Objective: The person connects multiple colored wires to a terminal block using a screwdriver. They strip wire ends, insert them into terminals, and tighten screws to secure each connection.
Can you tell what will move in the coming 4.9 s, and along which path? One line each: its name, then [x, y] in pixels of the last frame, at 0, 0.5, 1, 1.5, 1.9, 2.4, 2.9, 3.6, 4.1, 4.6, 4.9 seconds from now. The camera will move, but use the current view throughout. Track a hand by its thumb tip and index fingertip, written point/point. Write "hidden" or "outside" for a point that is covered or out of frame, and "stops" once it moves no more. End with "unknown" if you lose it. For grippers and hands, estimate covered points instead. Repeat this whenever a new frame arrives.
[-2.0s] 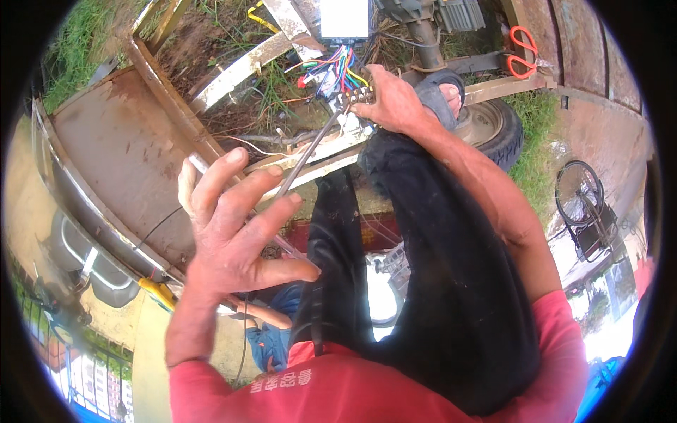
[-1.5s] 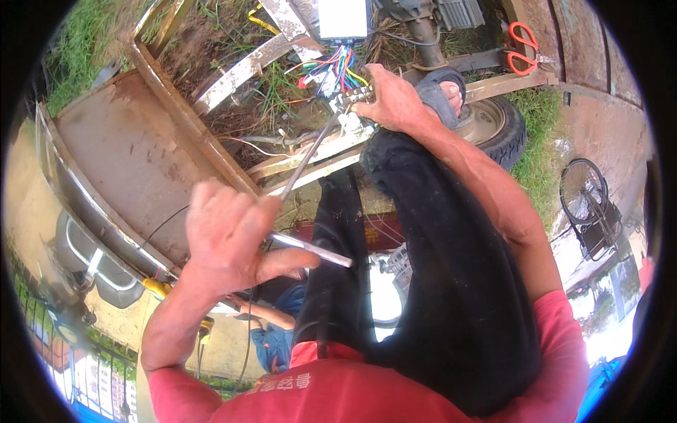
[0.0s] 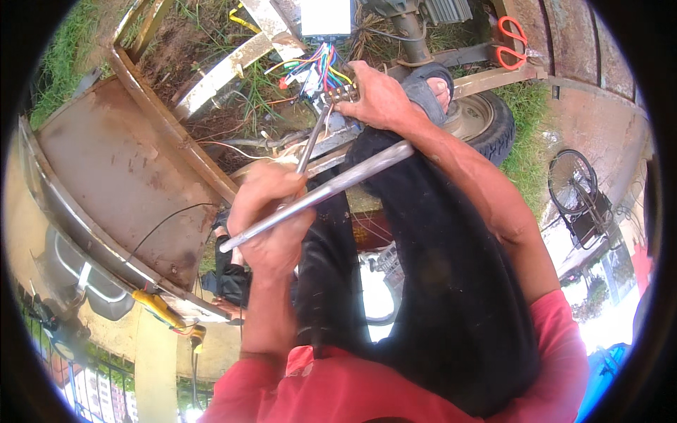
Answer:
metal T-handle socket wrench: [304, 166] [298, 148] [274, 174] [252, 169] [270, 161] [271, 161] [270, 144] [216, 153] [183, 131] [171, 139] [172, 139]
left hand: [306, 199]/[296, 180] [324, 160]/[314, 138] [306, 161]/[292, 148] [296, 149]/[286, 134] [299, 147]/[289, 137] [300, 146]/[292, 129] [298, 142]/[292, 124] [246, 138]/[248, 129] [196, 106]/[189, 117] [172, 119]/[169, 133] [172, 123]/[169, 138]

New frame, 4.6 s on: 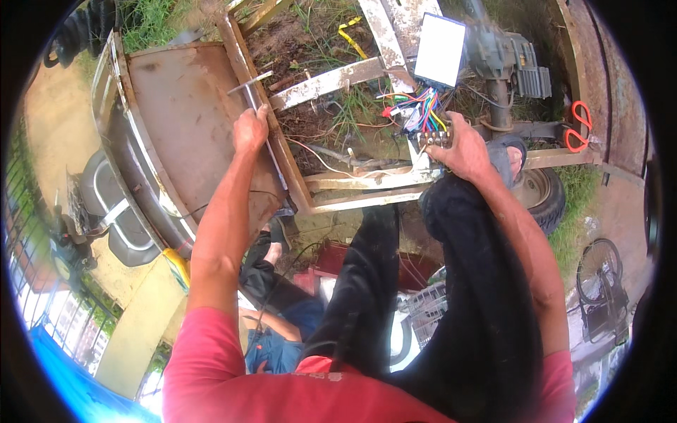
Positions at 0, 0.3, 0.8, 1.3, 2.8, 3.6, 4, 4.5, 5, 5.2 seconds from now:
left hand: [265, 107]/[256, 118] [263, 110]/[254, 122] [264, 114]/[254, 124] [258, 114]/[249, 120] [423, 147]/[420, 141] [423, 146]/[417, 142] [424, 149]/[420, 143] [402, 146]/[398, 142] [420, 163]/[412, 161] [419, 161]/[413, 160]

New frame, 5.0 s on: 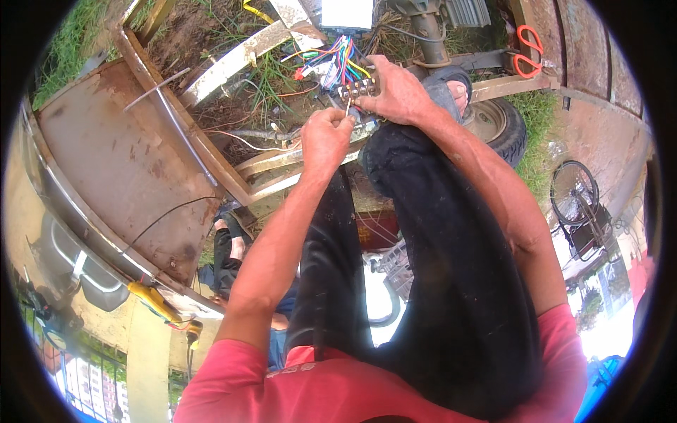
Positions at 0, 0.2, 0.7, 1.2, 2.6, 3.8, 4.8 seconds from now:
thin white wire: [267, 149] [267, 149] [262, 148] [248, 140] [243, 140] [239, 150] [271, 135]
left hand: [351, 118]/[342, 118] [349, 116]/[343, 117] [339, 78]/[335, 78] [342, 72]/[328, 71] [328, 86]/[324, 92] [314, 86]/[314, 91] [356, 85]/[353, 84]
right hand: [359, 100]/[371, 58] [358, 99]/[369, 61] [359, 96]/[369, 64] [359, 96]/[369, 67] [361, 98]/[364, 62] [362, 77]/[368, 75] [371, 63]/[373, 65]

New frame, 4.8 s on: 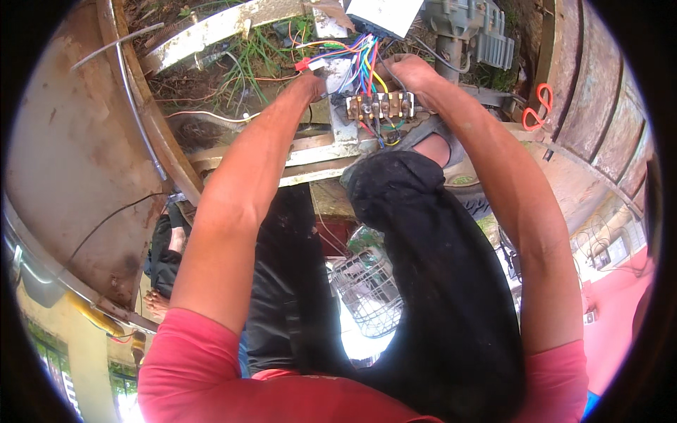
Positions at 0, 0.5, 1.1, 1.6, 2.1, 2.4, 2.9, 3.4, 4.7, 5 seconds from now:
terminal block with metal studs: [380, 106] [380, 106] [380, 106] [380, 106] [402, 107] [404, 107] [397, 107] [397, 107] [401, 101] [387, 99]
thin white wire: [233, 121] [232, 124] [232, 122] [248, 117] [256, 108] [255, 108] [254, 107] [257, 105] [261, 92] [251, 99]
left hand: [341, 85]/[336, 82] [341, 83]/[342, 79] [317, 64]/[326, 58] [325, 105]/[318, 107] [366, 108]/[369, 107] [374, 104]/[375, 101] [359, 93]/[344, 94] [362, 94]/[346, 92] [320, 103]/[325, 114] [331, 92]/[335, 102]
right hand: [373, 68]/[373, 70] [371, 81]/[363, 78] [375, 72]/[373, 76] [369, 78]/[360, 84] [383, 69]/[372, 76] [386, 81]/[376, 85] [388, 89]/[377, 87] [387, 87]/[377, 85] [406, 59]/[381, 68] [390, 98]/[385, 73]

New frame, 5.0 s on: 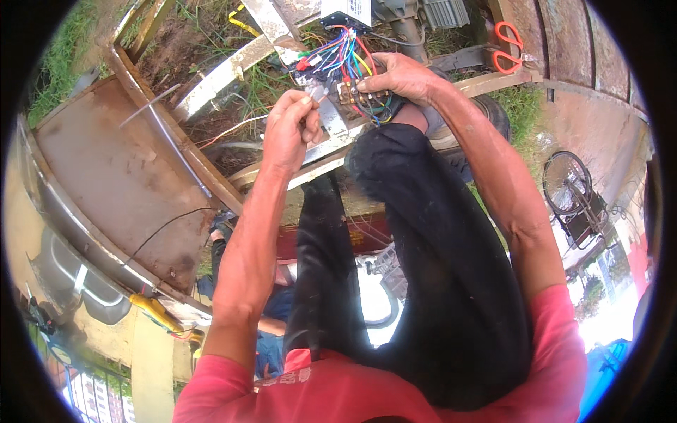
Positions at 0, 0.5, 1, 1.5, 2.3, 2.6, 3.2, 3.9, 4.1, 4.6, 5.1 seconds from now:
thin white wire: [253, 119] [224, 135] [252, 123] [282, 112] [228, 132] [242, 123] [246, 123] [256, 119] stops
left hand: [307, 99]/[313, 106] [323, 90]/[315, 94] [332, 89]/[323, 86] [338, 90]/[326, 81] [338, 84]/[330, 76] [334, 88]/[327, 79] [323, 91]/[317, 76] [335, 104]/[325, 101] [336, 100]/[332, 100] [335, 95]/[328, 105] [335, 95]/[330, 102]
right hand: [359, 89]/[355, 71] [359, 91]/[360, 73] [357, 97]/[360, 65] [354, 99]/[360, 68] [350, 101]/[359, 69] [348, 103]/[359, 69] [347, 102]/[363, 74] [349, 102]/[364, 71] [349, 102]/[364, 71] [347, 101]/[362, 71] [360, 69]/[360, 62]

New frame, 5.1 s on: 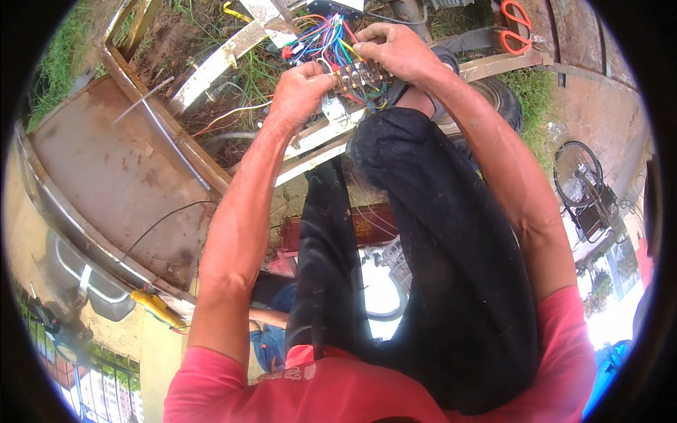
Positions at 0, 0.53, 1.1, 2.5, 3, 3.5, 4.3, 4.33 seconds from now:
red wire: [352, 37] [370, 29] [360, 23] [340, 40] stops
right hand: [357, 49]/[358, 43] [384, 33]/[388, 37] [367, 32]/[373, 37] [340, 56]/[349, 57] [338, 56]/[349, 56] [339, 52]/[348, 53] [342, 57]/[350, 59] [342, 57]/[350, 59]

